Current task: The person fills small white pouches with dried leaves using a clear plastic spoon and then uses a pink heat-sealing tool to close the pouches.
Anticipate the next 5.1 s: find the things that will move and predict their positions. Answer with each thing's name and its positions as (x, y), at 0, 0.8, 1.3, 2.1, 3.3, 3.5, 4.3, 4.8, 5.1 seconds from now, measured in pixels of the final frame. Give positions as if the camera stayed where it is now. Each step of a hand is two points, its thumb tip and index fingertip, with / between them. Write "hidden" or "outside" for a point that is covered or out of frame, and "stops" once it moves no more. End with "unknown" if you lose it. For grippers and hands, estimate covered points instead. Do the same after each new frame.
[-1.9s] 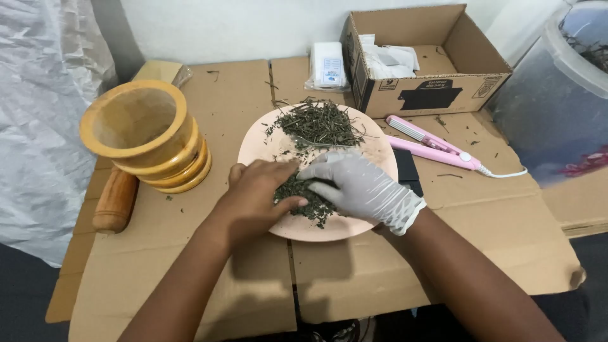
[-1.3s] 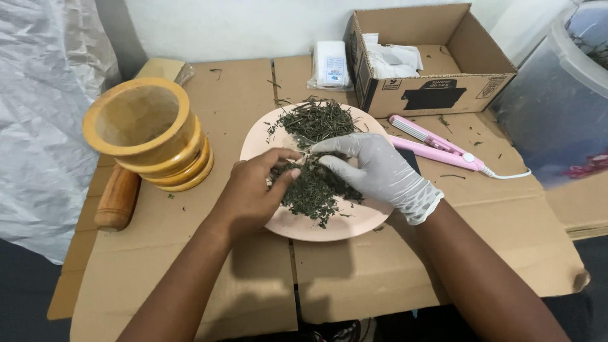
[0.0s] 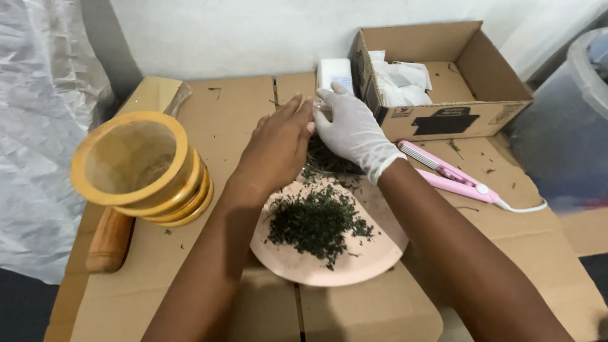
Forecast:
plastic pack of white pouches: (334, 75) (327, 62) (313, 114) (307, 145) (310, 153) (312, 152) (298, 139) (320, 170) (314, 144)
small white pouch: hidden hidden hidden hidden hidden hidden (364, 113) (316, 122) (286, 106)
left hand: (312, 128)/(311, 103) (305, 132)/(304, 99) (321, 152)/(323, 88) (313, 165)/(302, 119) (313, 162)/(309, 134) (315, 163)/(309, 132) (298, 155)/(284, 113) (334, 180)/(321, 135) (334, 165)/(292, 120)
right hand: (317, 113)/(317, 93) (331, 86)/(326, 81) (332, 117)/(326, 97) (341, 158)/(324, 152) (325, 162)/(324, 151) (329, 158)/(329, 154) (389, 131)/(379, 127) (340, 144)/(336, 133) (316, 181)/(327, 127)

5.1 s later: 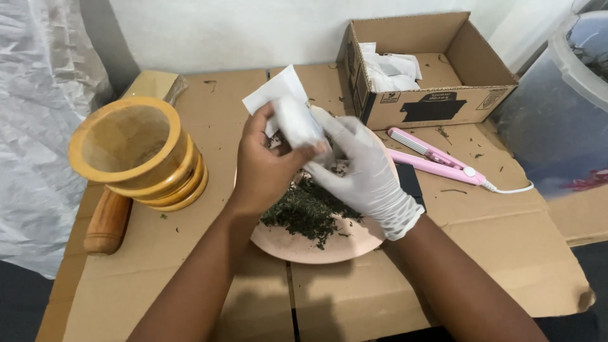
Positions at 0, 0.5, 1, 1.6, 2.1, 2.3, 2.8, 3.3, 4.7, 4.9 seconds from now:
plastic pack of white pouches: (301, 128) (298, 114) (306, 83) (299, 85) (301, 90) stops
small white pouch: (274, 91) (271, 86) (254, 89) (266, 109) (304, 139) (302, 160) (290, 167) (297, 173) (292, 185) (286, 178)
left hand: (320, 147)/(280, 107) (302, 130)/(284, 95) (272, 115)/(261, 88) (268, 117)/(238, 82) (320, 157)/(300, 113) (295, 166)/(296, 162) (290, 174)/(290, 159) (288, 176)/(290, 172) (314, 213)/(311, 160) (305, 203)/(301, 155)
right hand: (304, 166)/(314, 112) (303, 167)/(308, 108) (312, 112)/(306, 85) (310, 97)/(297, 78) (320, 142)/(318, 134) (315, 161)/(315, 150) (315, 173)/(313, 158) (314, 178)/(307, 170) (325, 177)/(303, 183) (319, 175)/(299, 170)

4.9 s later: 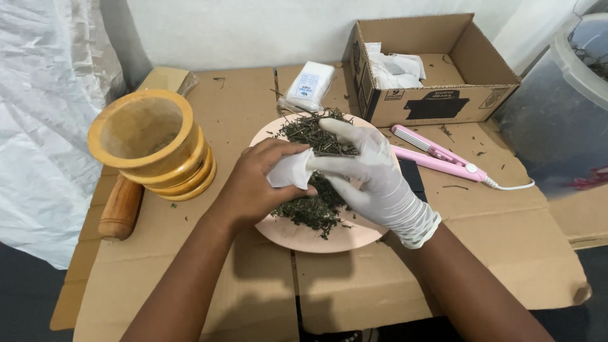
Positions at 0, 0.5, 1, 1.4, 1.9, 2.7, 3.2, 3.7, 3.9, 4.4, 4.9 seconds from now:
small white pouch: (292, 170) (280, 162) (278, 161) (275, 158) (271, 155) (297, 169) (288, 160) (284, 167) (284, 166) (280, 166) (280, 173)
clear plastic spoon: (324, 153) (328, 155) (323, 150) (330, 144) (327, 150) (324, 164) (327, 151) (321, 155) (321, 154) (332, 149) (364, 159)
left hand: (310, 195)/(307, 148) (296, 183)/(291, 141) (293, 182)/(288, 140) (292, 178)/(284, 135) (286, 171)/(277, 131) (303, 185)/(307, 146) (296, 178)/(292, 138) (302, 189)/(294, 134) (297, 185)/(294, 136) (294, 180)/(293, 142) (299, 194)/(294, 150)
right hand: (324, 167)/(305, 161) (351, 168)/(350, 160) (350, 160)/(346, 157) (366, 143)/(361, 145) (360, 148)/(358, 147) (335, 165)/(333, 160) (356, 144)/(353, 130) (353, 149)/(353, 134) (351, 150)/(352, 134) (370, 142)/(371, 127) (403, 114)/(398, 125)

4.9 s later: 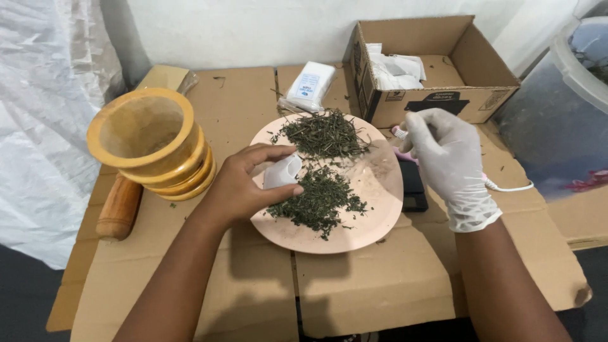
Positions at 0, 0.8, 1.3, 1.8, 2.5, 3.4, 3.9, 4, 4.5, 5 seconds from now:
small white pouch: (282, 173) (288, 175) (295, 176) (288, 164) (289, 171) (295, 173) (295, 172) (296, 172) (277, 159) (283, 182)
clear plastic spoon: (366, 161) (350, 170) (341, 171) (343, 164) (343, 155) (328, 166) (326, 167) (326, 165) (343, 179) (369, 163)
left hand: (301, 195)/(296, 150) (301, 194)/(292, 143) (304, 196)/(294, 145) (303, 184)/(284, 130) (308, 191)/(300, 137) (310, 187)/(307, 141) (308, 186)/(306, 140) (308, 187)/(306, 140) (293, 173)/(275, 125) (297, 204)/(294, 162)
right hand: (406, 115)/(400, 126) (369, 136)/(369, 145) (355, 148)/(355, 153) (373, 135)/(369, 142) (391, 122)/(385, 133) (349, 168)/(352, 159) (339, 170)/(340, 155) (345, 165)/(345, 152) (393, 158)/(373, 156) (417, 131)/(407, 149)

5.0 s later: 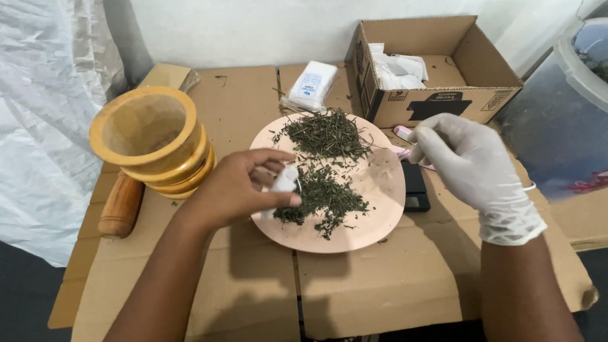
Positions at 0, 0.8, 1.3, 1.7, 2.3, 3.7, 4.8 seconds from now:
small white pouch: (284, 182) (288, 167) (289, 169) (290, 171) (296, 181) (299, 178) (284, 175)
clear plastic spoon: (371, 163) (353, 167) (355, 164) (354, 162) (349, 161) (342, 169) (339, 161)
left hand: (298, 204)/(296, 162) (304, 195)/(295, 145) (304, 196)/(295, 148) (306, 195)/(297, 150) (312, 200)/(312, 157) (319, 197)/(314, 147) (281, 147)/(279, 133)
right hand: (419, 132)/(409, 150) (391, 135)/(379, 144) (391, 134)/(382, 143) (396, 130)/(386, 140) (391, 131)/(382, 143) (366, 172)/(362, 159) (384, 148)/(370, 144)

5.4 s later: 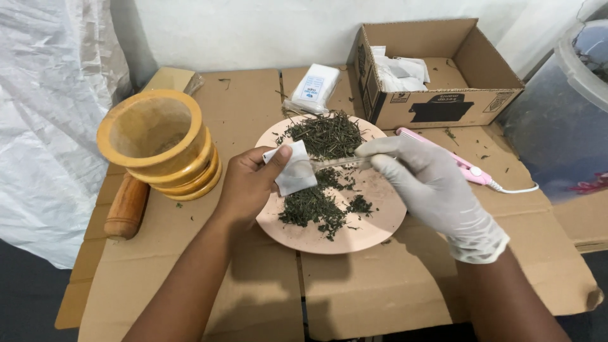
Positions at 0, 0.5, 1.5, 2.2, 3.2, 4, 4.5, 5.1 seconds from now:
small white pouch: (294, 168) (288, 165) (295, 157) (298, 168) (302, 169) (306, 171) (296, 167) (289, 173)
clear plastic spoon: (333, 163) (340, 154) (357, 143) (342, 155) (345, 159) (338, 163) (339, 157) (356, 166)
left hand: (289, 148)/(294, 164) (279, 146)/(289, 140) (283, 154)/(279, 128) (311, 180)/(293, 138) (313, 191)/(304, 128) (320, 192)/(311, 138) (306, 183)/(300, 136) (302, 189)/(293, 133)
right hand: (374, 163)/(360, 150) (388, 147)/(377, 143) (406, 129)/(392, 131) (381, 151)/(369, 143) (384, 150)/(372, 148) (368, 156)/(356, 152) (382, 151)/(369, 143) (382, 146)/(375, 150)

